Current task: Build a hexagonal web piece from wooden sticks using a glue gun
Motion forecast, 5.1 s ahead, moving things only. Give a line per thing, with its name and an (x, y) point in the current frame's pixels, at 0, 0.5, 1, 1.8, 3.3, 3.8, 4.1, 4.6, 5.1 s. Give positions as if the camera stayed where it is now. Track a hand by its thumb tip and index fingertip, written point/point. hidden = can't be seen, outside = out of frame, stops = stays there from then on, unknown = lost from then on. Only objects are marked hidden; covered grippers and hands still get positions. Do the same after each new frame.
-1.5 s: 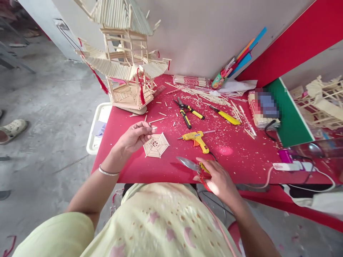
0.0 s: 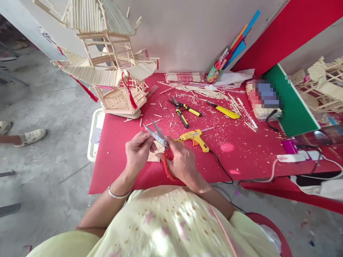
scissors with red and yellow handles: (166, 144) (167, 147) (177, 164) (185, 166) stops
yellow hot glue gun: (195, 137) (195, 137) (195, 137) (195, 137) (195, 137) (195, 137) (195, 137) (195, 137) (195, 122)
short wooden stick: (153, 138) (157, 137) (148, 134) (156, 138) hidden hidden hidden hidden (146, 127)
left hand: (155, 138)/(156, 141) (157, 138)/(159, 135) (149, 135)/(148, 136) (157, 143)/(157, 133) (153, 136)/(155, 137) (153, 137)/(155, 138) (153, 137)/(155, 138) (154, 136)/(156, 136) (148, 126)/(146, 127)
right hand: (161, 152)/(166, 137) (169, 152)/(165, 142) (182, 167)/(175, 155) (157, 141)/(155, 143) (163, 156)/(157, 151) (184, 146)/(181, 140) (204, 147)/(203, 139) (201, 146)/(200, 138) (187, 136)/(194, 129)

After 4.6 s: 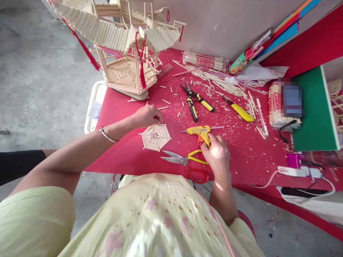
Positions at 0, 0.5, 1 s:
yellow hot glue gun: (202, 133) (209, 117) (181, 111)
left hand: (158, 124)/(161, 124) (155, 112)/(152, 112) (152, 108)/(149, 110)
right hand: (207, 143)/(207, 134) (199, 132)/(207, 125) (178, 121)/(186, 112)

